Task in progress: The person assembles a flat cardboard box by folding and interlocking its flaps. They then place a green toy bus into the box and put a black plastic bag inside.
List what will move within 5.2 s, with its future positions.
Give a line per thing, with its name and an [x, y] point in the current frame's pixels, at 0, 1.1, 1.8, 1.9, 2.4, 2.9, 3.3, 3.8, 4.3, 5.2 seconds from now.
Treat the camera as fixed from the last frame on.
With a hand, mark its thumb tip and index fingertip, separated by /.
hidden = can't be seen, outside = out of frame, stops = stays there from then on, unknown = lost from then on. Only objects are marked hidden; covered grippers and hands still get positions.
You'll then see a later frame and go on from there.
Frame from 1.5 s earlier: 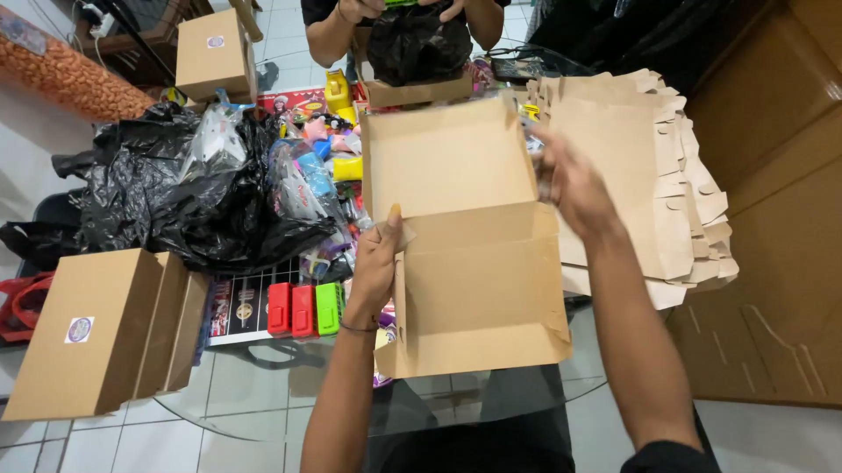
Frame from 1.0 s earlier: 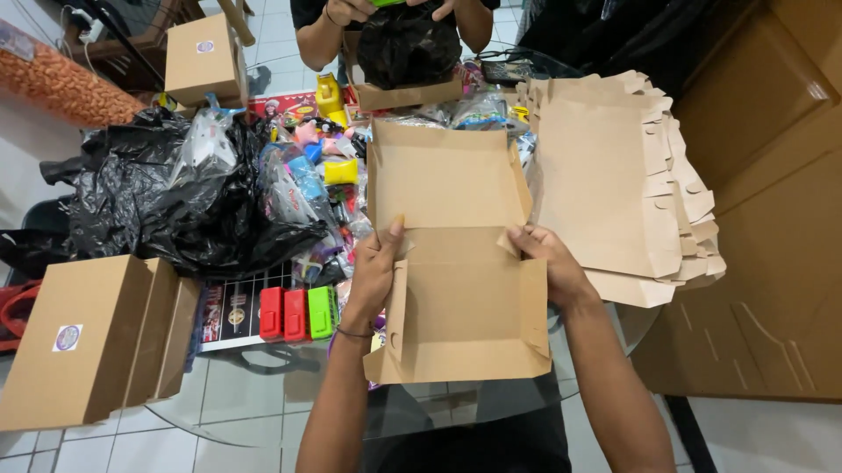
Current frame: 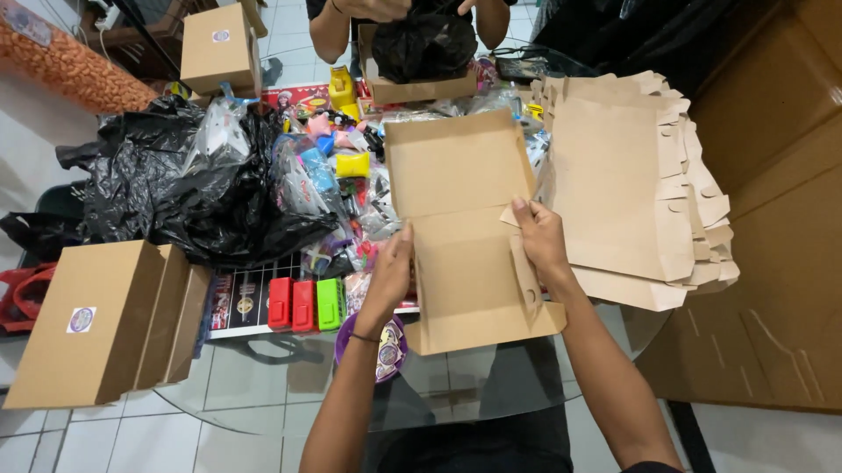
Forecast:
left hand: [413, 227]/[426, 228] [417, 228]/[414, 255] [424, 249]/[422, 275] [420, 248]/[420, 274] [416, 248]/[419, 266] [417, 264]/[415, 257] [450, 280]/[403, 249] [403, 276]/[394, 252] [388, 292]/[401, 267] [403, 280]/[377, 302]
right hand: [518, 200]/[510, 211] [520, 217]/[519, 243] [533, 214]/[515, 225] [544, 209]/[509, 220] [527, 247]/[520, 262] [529, 253]/[528, 262] [531, 265]/[533, 265] [548, 301]/[549, 255] [566, 293]/[555, 270] [530, 311]/[538, 285]

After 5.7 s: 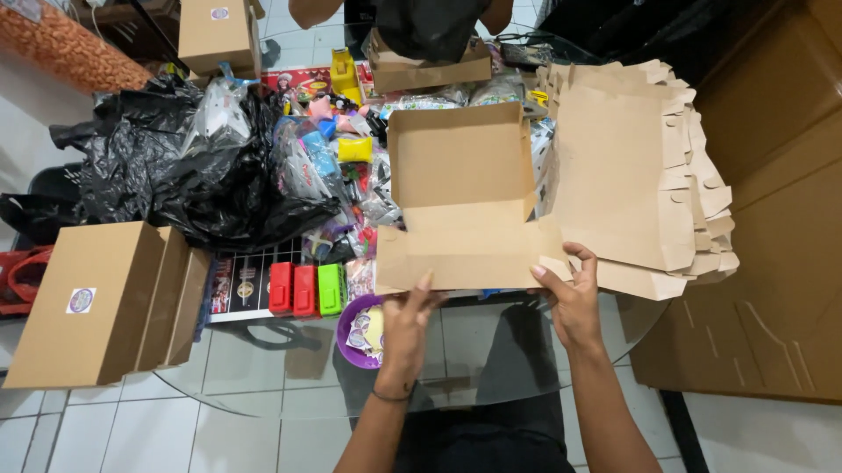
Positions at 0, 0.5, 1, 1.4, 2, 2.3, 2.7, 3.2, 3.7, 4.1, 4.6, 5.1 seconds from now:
brown cardboard box blank: [467, 218] [467, 213] [465, 217] [467, 239] [480, 247] [480, 245] [483, 255] [483, 264] [482, 267] stops
left hand: [432, 282]/[418, 271] [435, 275]/[438, 272] [342, 259]/[376, 238] [392, 240]/[404, 235] [424, 260]/[415, 233] [419, 264]/[414, 238] [418, 273]/[414, 256] [415, 277]/[409, 271] [417, 276]/[410, 276] [417, 278]/[409, 268] [422, 270]/[411, 253] [425, 277]/[405, 245]
right hand: [538, 268]/[567, 245] [521, 267]/[522, 272] [533, 284]/[527, 271] [596, 247]/[552, 260] [534, 256]/[527, 231] [539, 251]/[535, 233] [543, 255]/[555, 251] [545, 265]/[539, 250] [544, 267]/[534, 245] [540, 260]/[537, 252] [531, 270]/[530, 271] [533, 273]/[544, 223]

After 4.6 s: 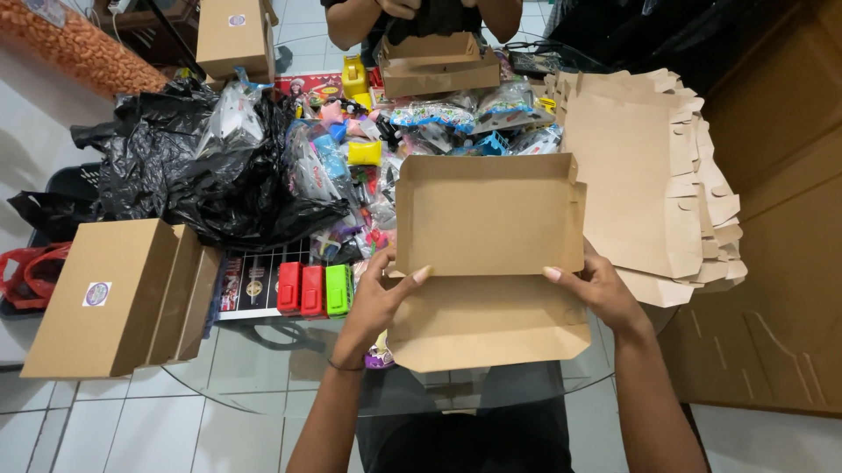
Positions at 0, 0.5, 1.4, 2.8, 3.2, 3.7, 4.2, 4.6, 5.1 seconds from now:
brown cardboard box blank: [488, 273] [485, 275] [486, 287] [530, 240] [531, 223] [490, 233] [489, 239] stops
left hand: [428, 273]/[417, 256] [431, 280]/[411, 248] [435, 288]/[414, 250] [440, 238]/[406, 181] [429, 284]/[423, 249] [406, 308]/[387, 264] [408, 304]/[391, 267] [412, 306]/[412, 285] [412, 306]/[414, 284]
right hand: [536, 275]/[535, 275] [538, 278]/[549, 229] [535, 280]/[548, 242] [614, 218]/[609, 205] [615, 181]/[618, 178] [561, 198]/[559, 184] [556, 215]/[550, 191] [554, 208]/[557, 198] [455, 338]/[453, 313]

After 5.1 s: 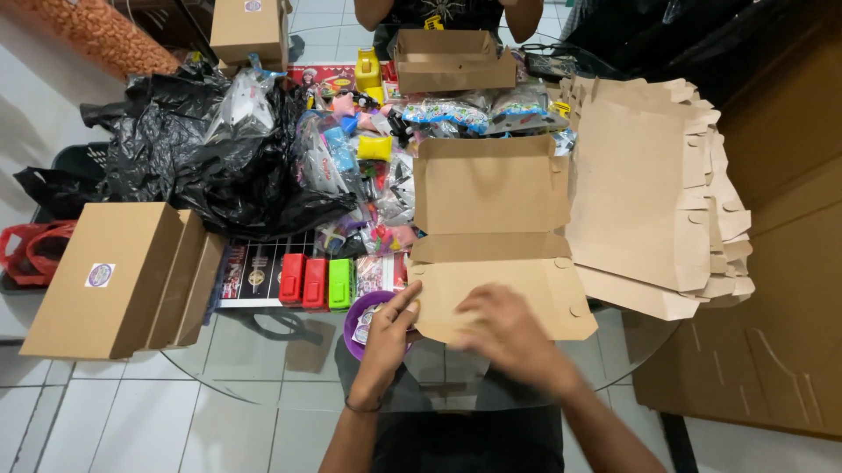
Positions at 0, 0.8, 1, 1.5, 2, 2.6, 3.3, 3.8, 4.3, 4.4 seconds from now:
brown cardboard box blank: [492, 246] [503, 240] [504, 240] [505, 241] stops
left hand: [416, 305]/[419, 282] [433, 300]/[417, 274] [437, 301]/[425, 279] [448, 311]/[431, 282] [450, 309]/[439, 284] [451, 306]/[439, 282] [445, 304]/[444, 288] stops
right hand: [458, 339]/[457, 314] [455, 293]/[464, 309] [455, 295]/[463, 312] [456, 304]/[454, 311] stops

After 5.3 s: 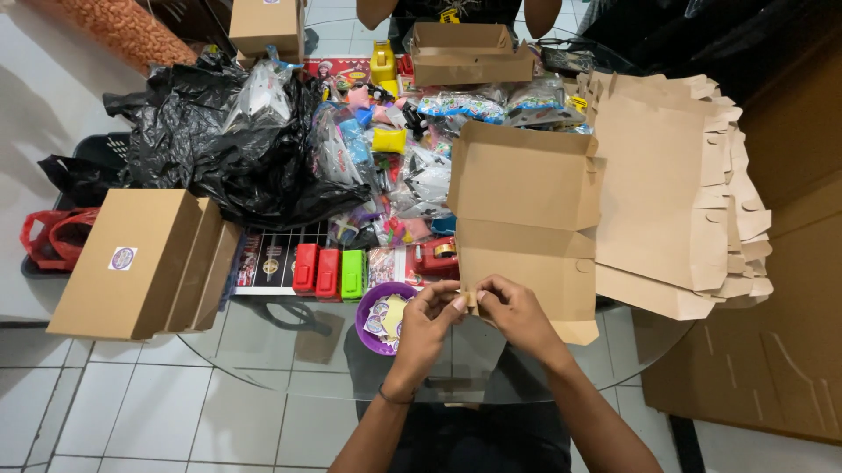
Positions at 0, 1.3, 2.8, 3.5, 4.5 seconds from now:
brown cardboard box blank: [526, 238] [530, 232] [501, 214] [512, 212] [509, 209]
left hand: [465, 299]/[462, 282] [473, 300]/[467, 292] [453, 271]/[431, 259] [452, 258]/[442, 233] [455, 259]/[440, 234]
right hand: [477, 295]/[471, 296] [472, 294]/[465, 295] [455, 305]/[447, 309] [446, 296]/[437, 294] [455, 297]/[447, 285]

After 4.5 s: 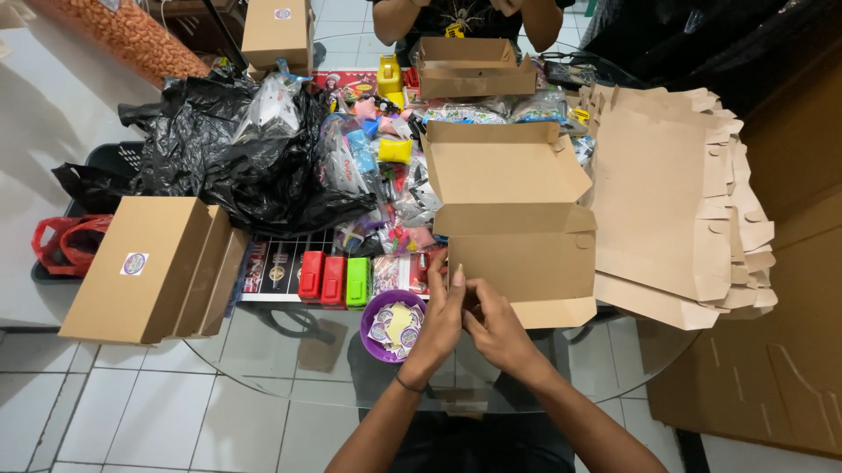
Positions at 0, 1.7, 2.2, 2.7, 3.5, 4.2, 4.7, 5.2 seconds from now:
brown cardboard box blank: [513, 219] [499, 221] [502, 221] [498, 223] [495, 221] [493, 222] [489, 218] [485, 219]
right hand: [460, 305]/[452, 294] [487, 296]/[470, 293] [489, 295]/[471, 293] [486, 302]/[464, 299] [565, 279]/[579, 257] [574, 267]/[576, 246] [576, 261]/[576, 244] [565, 272]/[574, 250]

